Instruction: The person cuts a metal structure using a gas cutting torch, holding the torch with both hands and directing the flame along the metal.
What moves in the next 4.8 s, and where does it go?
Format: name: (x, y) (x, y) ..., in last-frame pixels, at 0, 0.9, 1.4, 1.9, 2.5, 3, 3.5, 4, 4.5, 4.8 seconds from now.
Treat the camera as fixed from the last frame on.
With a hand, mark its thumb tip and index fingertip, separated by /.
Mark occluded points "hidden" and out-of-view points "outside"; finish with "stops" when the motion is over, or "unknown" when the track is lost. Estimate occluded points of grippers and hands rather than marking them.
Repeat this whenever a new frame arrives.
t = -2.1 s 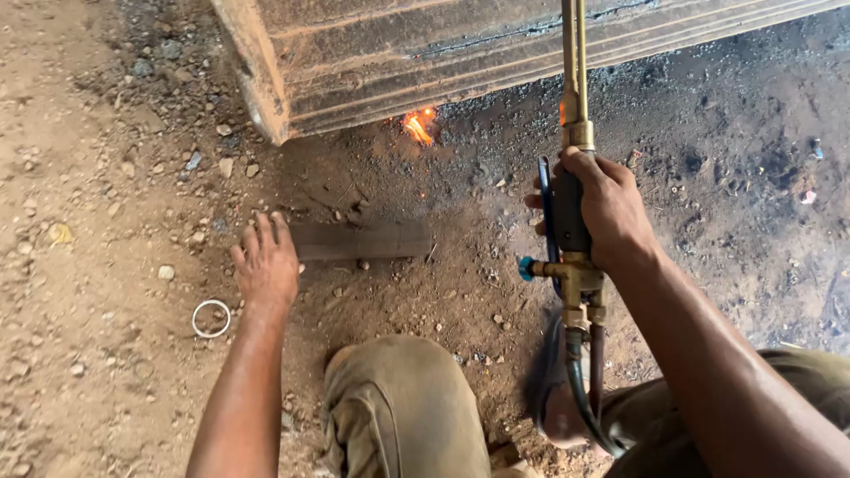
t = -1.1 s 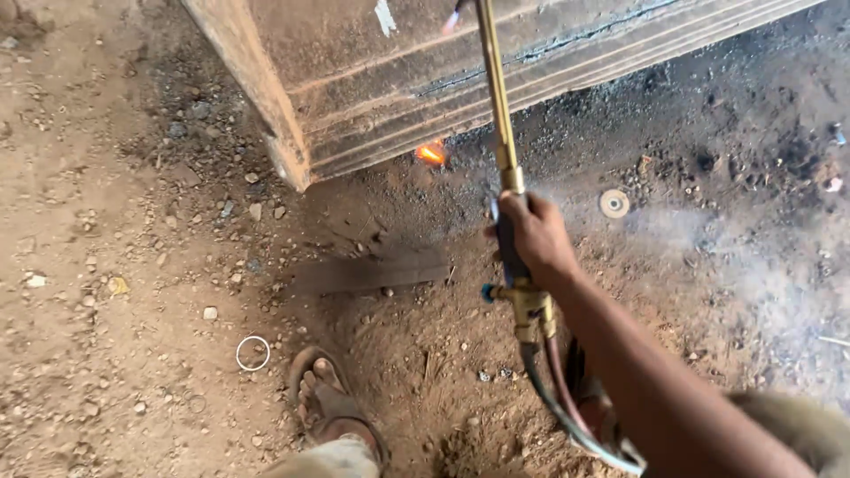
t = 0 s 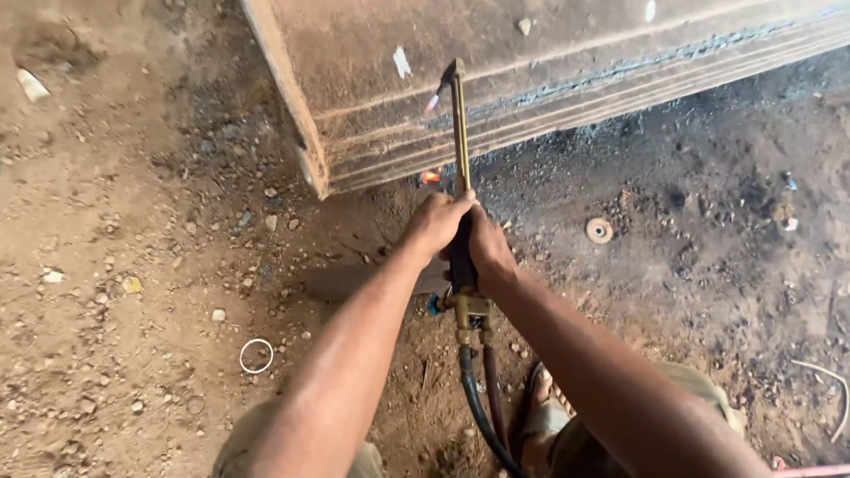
brass gas cutting torch: (464, 197) (467, 181) (467, 177) (467, 180) (457, 182) (467, 179) stops
left hand: (468, 194)/(461, 226) (475, 174)/(463, 206) (477, 174)/(462, 203) (480, 178)/(465, 210) (478, 174)/(450, 202) (484, 178)/(459, 200) (479, 180)/(465, 206) stops
right hand: (479, 205)/(451, 229) (479, 184)/(458, 216) (483, 181)/(461, 217) (482, 184)/(459, 219) (480, 188)/(456, 215) (485, 193)/(459, 213) (481, 188)/(455, 221) (483, 192)/(460, 224) stops

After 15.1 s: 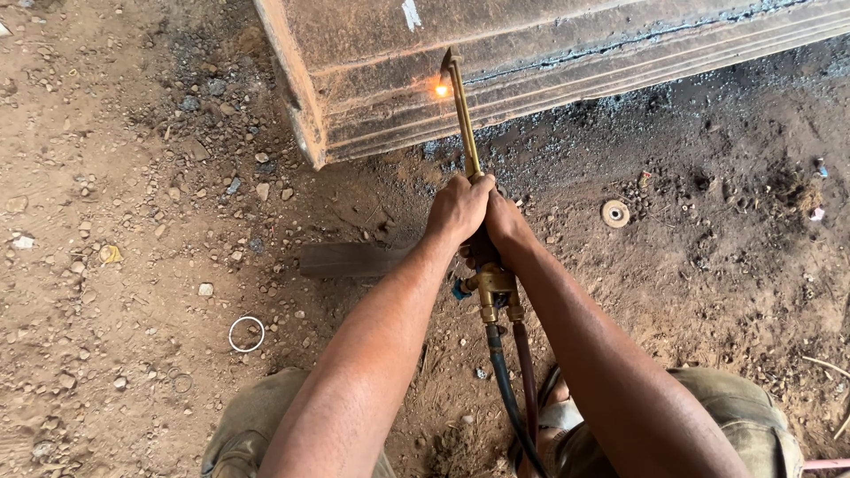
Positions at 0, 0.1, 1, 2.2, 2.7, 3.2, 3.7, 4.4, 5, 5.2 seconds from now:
left hand: (486, 177)/(471, 197) (486, 176)/(471, 196) (485, 195)/(483, 190) (485, 191)/(484, 185) (487, 192)/(484, 192) (485, 191)/(483, 189) (486, 189)/(483, 190) (488, 178)/(484, 195) (487, 179)/(480, 196) (484, 179)/(480, 202)

